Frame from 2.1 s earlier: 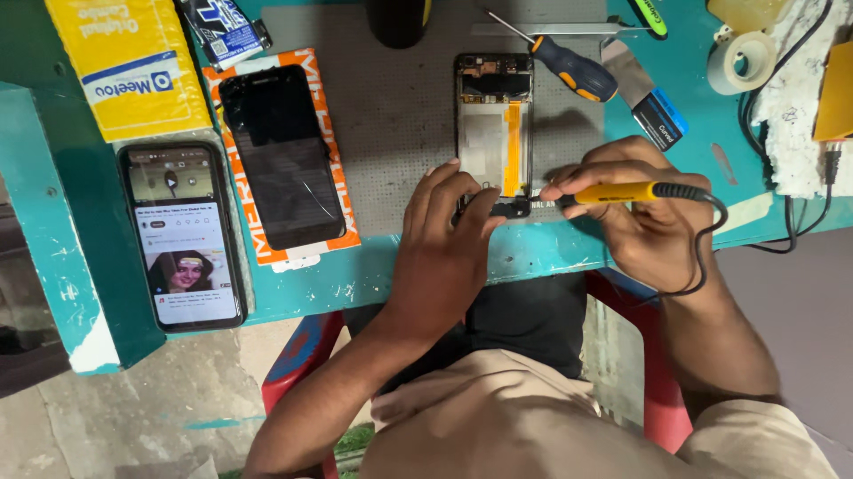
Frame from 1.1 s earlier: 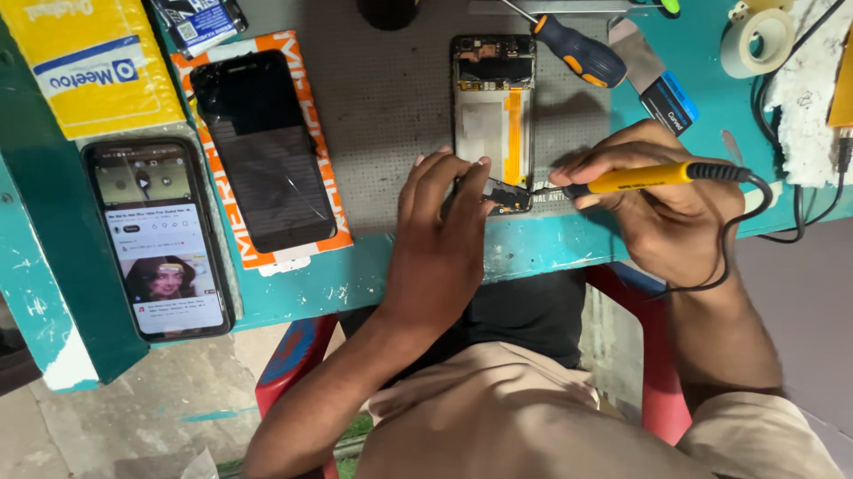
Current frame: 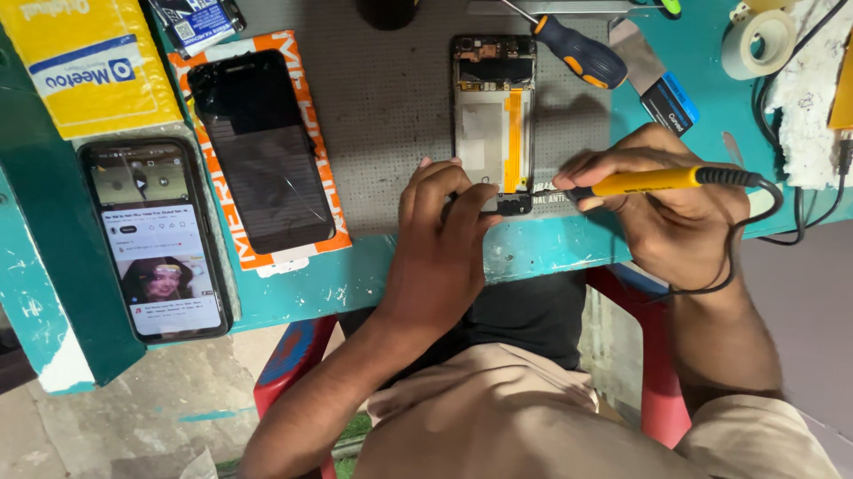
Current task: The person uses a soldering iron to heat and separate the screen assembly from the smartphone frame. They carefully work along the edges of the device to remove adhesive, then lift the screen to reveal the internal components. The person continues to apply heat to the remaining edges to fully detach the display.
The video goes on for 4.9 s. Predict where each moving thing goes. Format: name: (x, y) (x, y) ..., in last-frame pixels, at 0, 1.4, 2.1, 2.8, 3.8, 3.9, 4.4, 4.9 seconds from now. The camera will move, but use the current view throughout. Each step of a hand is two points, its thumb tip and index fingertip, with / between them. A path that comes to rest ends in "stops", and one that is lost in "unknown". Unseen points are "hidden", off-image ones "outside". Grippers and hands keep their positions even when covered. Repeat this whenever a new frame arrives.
right hand: (596, 175)/(589, 167) (593, 154)/(596, 159) (588, 158)/(595, 157) (591, 162)/(594, 154) (593, 161)/(591, 153) (594, 161)/(592, 153) (600, 163)/(588, 158) (594, 172)/(584, 164)

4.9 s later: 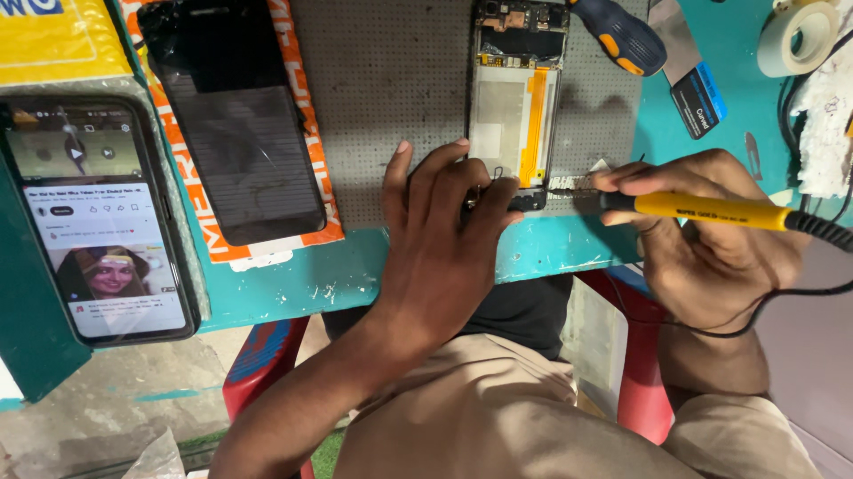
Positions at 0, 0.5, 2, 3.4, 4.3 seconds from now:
yellow soldering iron: (682, 206) (739, 191) (712, 261) (702, 241) (701, 237)
left hand: (518, 220)/(512, 186) (517, 220)/(510, 184) (517, 209)/(510, 170) (519, 214)/(506, 176) (520, 208)/(507, 167)
right hand: (638, 179)/(631, 169) (681, 177)/(692, 165) (655, 254)/(699, 222) (643, 244)/(686, 205) (639, 231)/(687, 205)

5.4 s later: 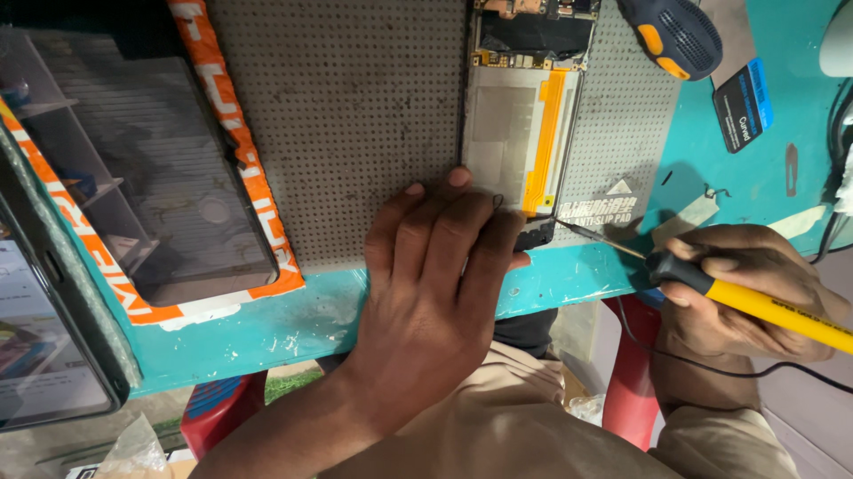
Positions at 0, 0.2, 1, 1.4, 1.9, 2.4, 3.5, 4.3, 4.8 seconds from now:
right hand: (659, 276)/(722, 255) (659, 278)/(723, 256) (659, 273)/(722, 255) (659, 276)/(724, 255) (659, 274)/(721, 257) (658, 276)/(720, 256) (647, 271)/(708, 250) (656, 306)/(712, 267) (637, 288)/(704, 272)

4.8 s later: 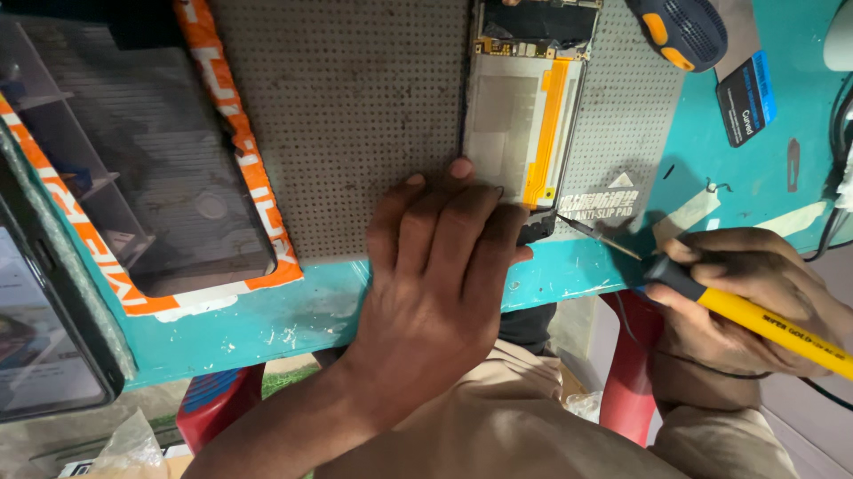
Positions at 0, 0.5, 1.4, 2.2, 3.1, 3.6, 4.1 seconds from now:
yellow soldering iron: (724, 305) (724, 304) (735, 303) (731, 302) (728, 304) (736, 309) (739, 317)
right hand: (640, 285)/(708, 270) (651, 272)/(709, 263) (662, 277)/(723, 265) (662, 276)/(722, 263) (661, 281)/(715, 266) (661, 276)/(723, 271) (670, 286)/(725, 277)

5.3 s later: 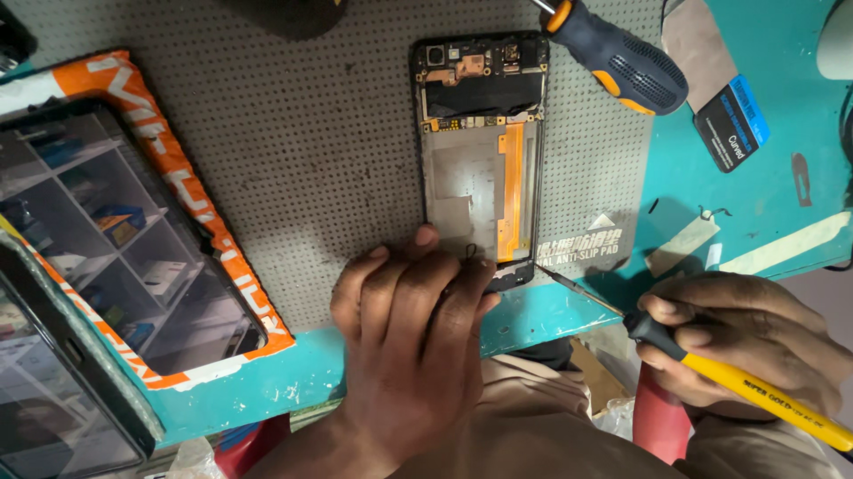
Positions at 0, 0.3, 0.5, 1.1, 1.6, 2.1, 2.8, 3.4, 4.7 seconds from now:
yellow soldering iron: (710, 370) (706, 369) (705, 366) (706, 359) (707, 353) (707, 351) (714, 351) (706, 348) (722, 350)
right hand: (635, 344)/(689, 329) (628, 343)/(682, 325) (628, 346)/(683, 326) (641, 337)/(683, 319) (638, 335)/(686, 316) (640, 327)/(687, 312) (647, 327)/(693, 309) (637, 328)/(673, 310) (646, 312)/(696, 304)

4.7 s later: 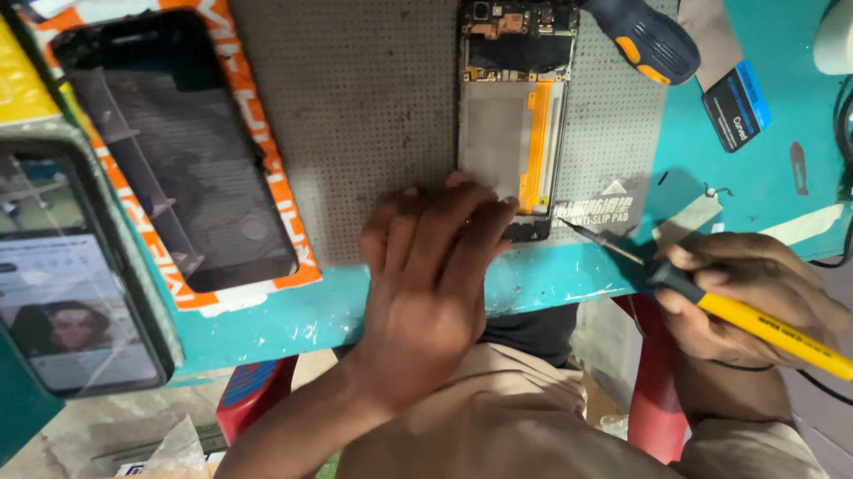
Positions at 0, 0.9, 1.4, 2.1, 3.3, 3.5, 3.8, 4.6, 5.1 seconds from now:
yellow soldering iron: (724, 309) (734, 286) (735, 282) (740, 291) (734, 303) (736, 302) (734, 302) (733, 300) (796, 273)
left hand: (502, 247)/(505, 205) (473, 255)/(495, 223) (470, 267)/(498, 235) (504, 261)/(506, 237) (504, 272)/(517, 244) (491, 269)/(517, 242) (492, 271)/(521, 236) (501, 266)/(533, 230) (504, 263)/(538, 226)
right hand: (654, 276)/(702, 267) (662, 252)/(710, 244) (666, 247)/(710, 240) (665, 256)/(716, 248) (660, 264)/(713, 256) (665, 265)/(716, 260) (661, 265)/(715, 261) (664, 266)/(713, 257) (741, 264)/(774, 234)

